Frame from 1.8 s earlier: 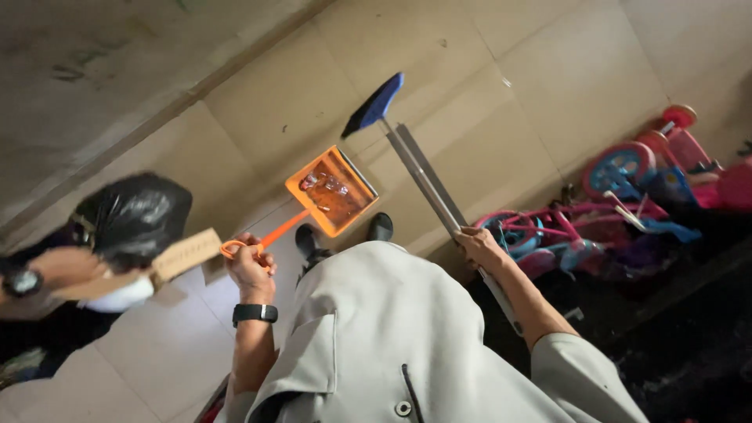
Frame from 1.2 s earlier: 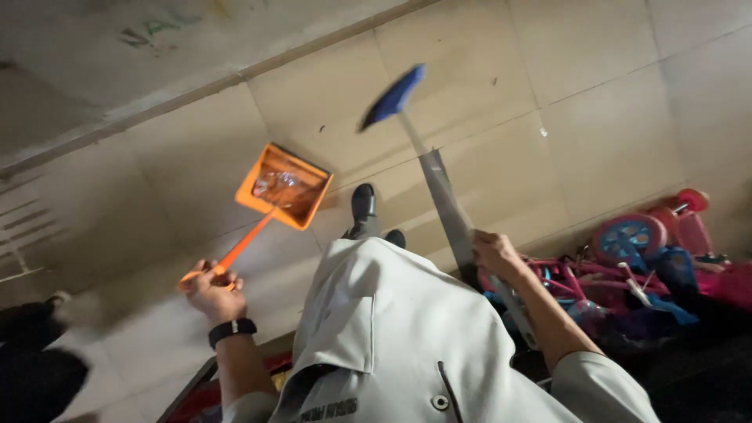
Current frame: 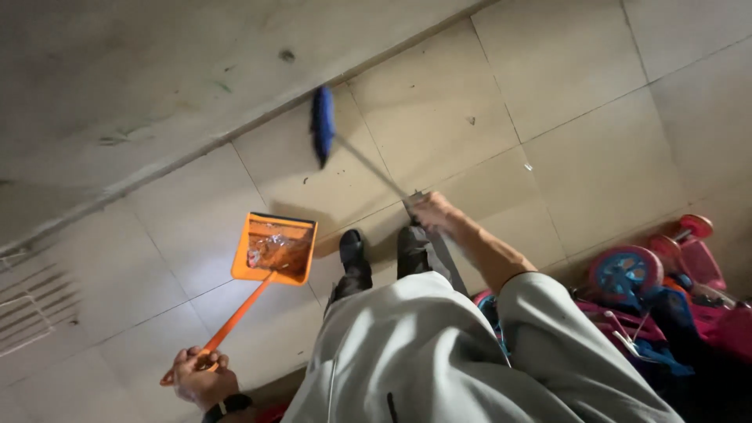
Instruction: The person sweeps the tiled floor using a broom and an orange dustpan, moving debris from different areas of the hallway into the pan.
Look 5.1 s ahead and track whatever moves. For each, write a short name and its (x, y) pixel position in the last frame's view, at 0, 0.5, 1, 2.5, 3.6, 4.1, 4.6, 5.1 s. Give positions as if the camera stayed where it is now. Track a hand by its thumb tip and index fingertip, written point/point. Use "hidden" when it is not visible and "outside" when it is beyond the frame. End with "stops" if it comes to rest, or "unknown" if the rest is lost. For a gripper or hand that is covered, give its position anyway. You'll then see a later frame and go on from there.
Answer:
orange long-handled dustpan: (274, 250) (338, 199) (360, 180) (412, 152) (586, 36) (634, 94) (678, 75) outside
blue broom with black bristles and silver handle: (370, 167) (525, 151) (449, 151) (540, 188) (425, 263) (439, 294) (521, 175) (586, 167)
left hand: (189, 356)/(183, 352) (230, 296)/(227, 286) (244, 277)/(241, 267) (317, 192)/(312, 175) outside outside (722, 26)/(724, 29) outside
right hand: (414, 206)/(414, 209) (537, 205)/(537, 211) (485, 228)/(486, 222) (553, 260)/(553, 258) (380, 288)/(370, 295) (379, 306)/(368, 307) (465, 179)/(456, 181) (534, 167)/(517, 168)

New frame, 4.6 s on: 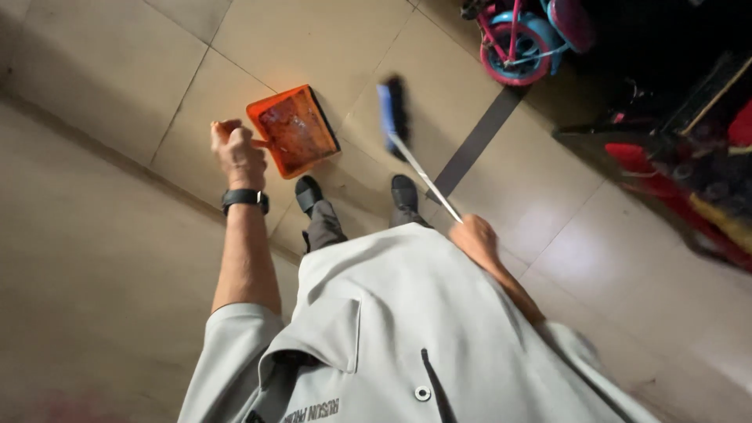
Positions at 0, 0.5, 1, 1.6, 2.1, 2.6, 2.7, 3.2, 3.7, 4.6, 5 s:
orange long-handled dustpan: (291, 132) (231, 108) (254, 54) (253, 41) (243, 13) (168, 11) (127, 6) (77, 7) (116, 21) outside outside
blue broom with black bristles and silver handle: (423, 176) (404, 148) (462, 72) (449, 41) (415, 43) (395, 37) (373, 50) (232, 91) (346, 199) (259, 231) (159, 114)
left hand: (242, 134)/(239, 127) (157, 98)/(155, 90) (185, 86)/(183, 80) (177, 74)/(171, 66) (176, 38)/(170, 31) (46, 9)/(49, 7) outside outside (23, 10)/outside outside outside
right hand: (462, 233)/(466, 236) (449, 218)/(452, 224) (494, 126)/(496, 136) (503, 102)/(508, 103) (443, 93)/(449, 95) (430, 106)/(439, 107) (393, 106)/(401, 110) (289, 158)/(300, 163) (342, 259)/(349, 262) (252, 279)/(248, 289) (168, 197)/(171, 215)

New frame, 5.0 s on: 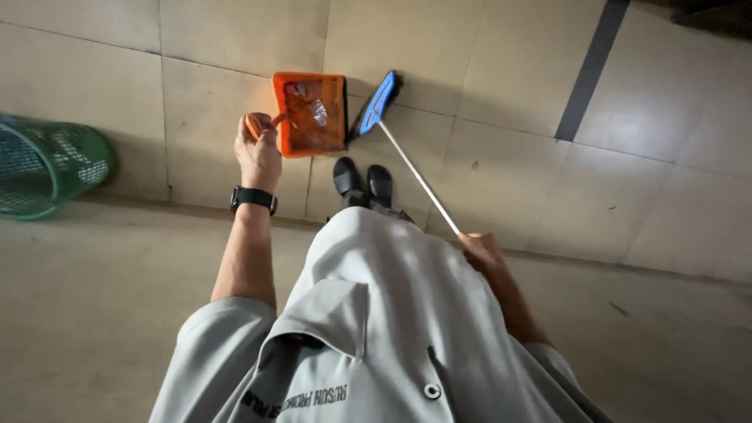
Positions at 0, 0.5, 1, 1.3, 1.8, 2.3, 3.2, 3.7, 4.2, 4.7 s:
orange long-handled dustpan: (309, 114) (296, 113) (264, 108) (246, 105) (252, 76) outside outside outside outside outside
blue broom with black bristles and silver handle: (411, 168) (463, 176) (461, 133) (397, 128) (471, 54) (492, 5) outside outside outside outside
left hand: (269, 132)/(268, 125) (262, 127)/(264, 117) (196, 144)/(195, 127) (209, 115)/(205, 108) (170, 83)/(169, 77) outside outside outside outside outside
right hand: (459, 232)/(466, 245) (491, 237)/(493, 240) (506, 202)/(508, 207) (439, 179)/(444, 181) (488, 116)/(491, 123) (489, 69)/(489, 77) outside outside outside outside

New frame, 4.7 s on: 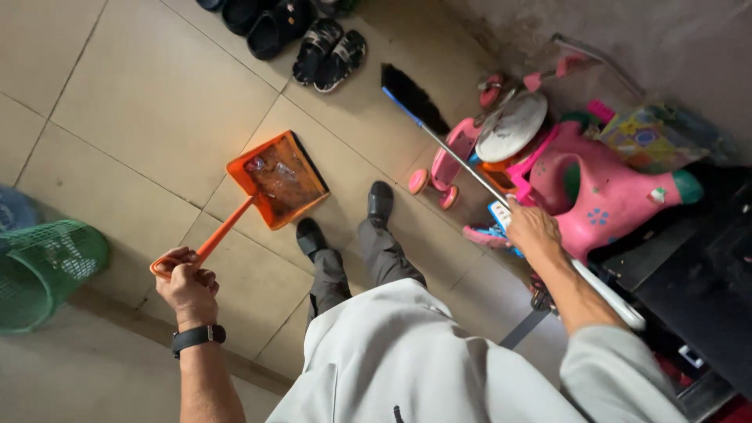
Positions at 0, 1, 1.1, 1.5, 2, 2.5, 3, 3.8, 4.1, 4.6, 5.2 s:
orange long-handled dustpan: (276, 181) (263, 184) (259, 183) (263, 179) (267, 183) (279, 189) (289, 195) (301, 186) (298, 188) (298, 187) (311, 183)
blue broom with black bristles and silver handle: (462, 162) (457, 61) (461, 70) (476, 78) (474, 142) (457, 180) (434, 165) (388, 223) (415, 223) (415, 188) (499, 154)
left hand: (191, 267)/(182, 253) (190, 280)/(182, 266) (188, 283)/(180, 268) (185, 277)/(179, 260) (192, 268)/(183, 255) (200, 270)/(189, 258) (205, 269)/(196, 255) (216, 235)/(212, 223) (210, 235)/(207, 224) (222, 233)/(215, 222) (226, 233)/(218, 223)
right hand: (515, 219)/(513, 198) (488, 80)/(491, 75) (512, 91)/(516, 87) (510, 94)/(518, 97) (533, 209)/(534, 194) (510, 244)/(508, 230) (471, 212)/(473, 194) (432, 271)/(433, 265) (470, 288)/(468, 271) (450, 235)/(455, 218) (518, 195)/(521, 193)

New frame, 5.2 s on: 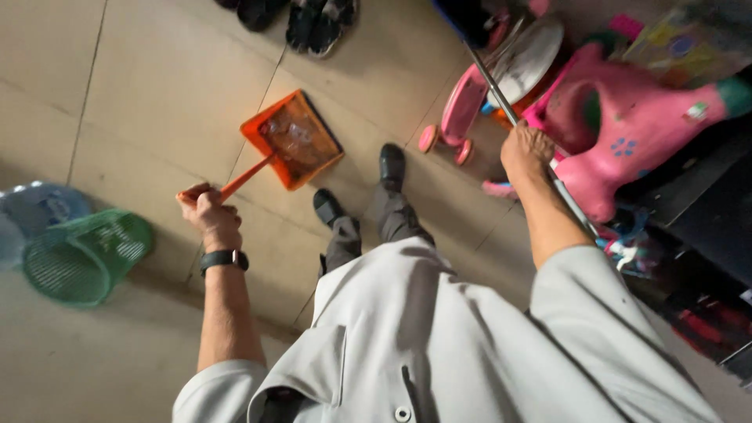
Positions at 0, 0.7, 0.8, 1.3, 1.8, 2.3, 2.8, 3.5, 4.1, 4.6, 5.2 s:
orange long-handled dustpan: (291, 141) (240, 174) (232, 181) (223, 216) (271, 214) (267, 227) (191, 235) (125, 201) (134, 167) (73, 145) (7, 146)
blue broom with black bristles and silver handle: (495, 90) (380, 180) (348, 196) (377, 241) (412, 283) (389, 289) (382, 296) (355, 221) (268, 223) (329, 260) (223, 244)
left hand: (212, 195)/(203, 186) (207, 196)/(204, 189) (205, 200)/(201, 195) (163, 222)/(160, 212) (176, 236)/(172, 227) (200, 240)/(193, 232) (99, 238)/(95, 227) (34, 202)/(29, 190) (19, 168)/(15, 157) outside outside
right hand: (519, 133)/(523, 131) (406, 226)/(411, 222) (390, 244)/(392, 239) (403, 286)/(406, 285) (434, 368)/(436, 362) (395, 337)/(396, 334) (376, 339)/(385, 340) (366, 269)/(369, 268) (309, 293)/(317, 285) (324, 306)/(326, 309) (237, 334)/(241, 330)

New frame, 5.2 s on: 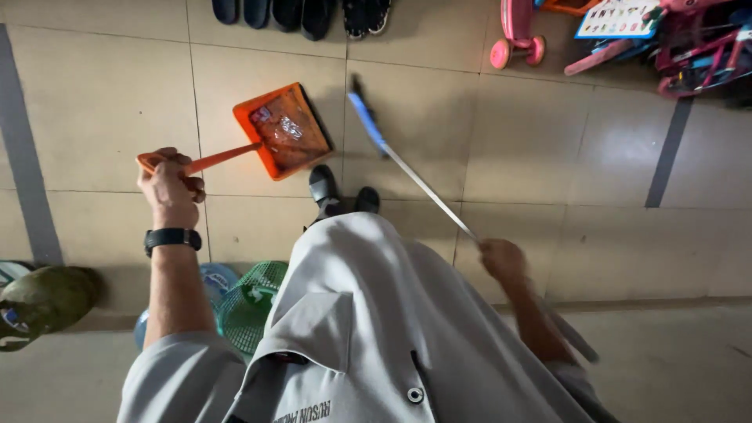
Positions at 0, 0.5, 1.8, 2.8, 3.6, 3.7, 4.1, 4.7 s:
orange long-handled dustpan: (281, 133) (294, 153) (134, 119) (0, 45) outside outside outside outside
blue broom with black bristles and silver handle: (424, 186) (444, 224) (414, 148) (360, 121) (95, 22) (89, 35) outside outside
left hand: (174, 170)/(172, 154) (221, 177)/(220, 167) (11, 160)/outside outside outside outside outside outside
right hand: (484, 251)/(482, 250) (468, 268)/(466, 267) (441, 195)/(447, 201) (357, 165)/(360, 170) (144, 68)/(155, 68) (138, 70)/(148, 71) outside outside

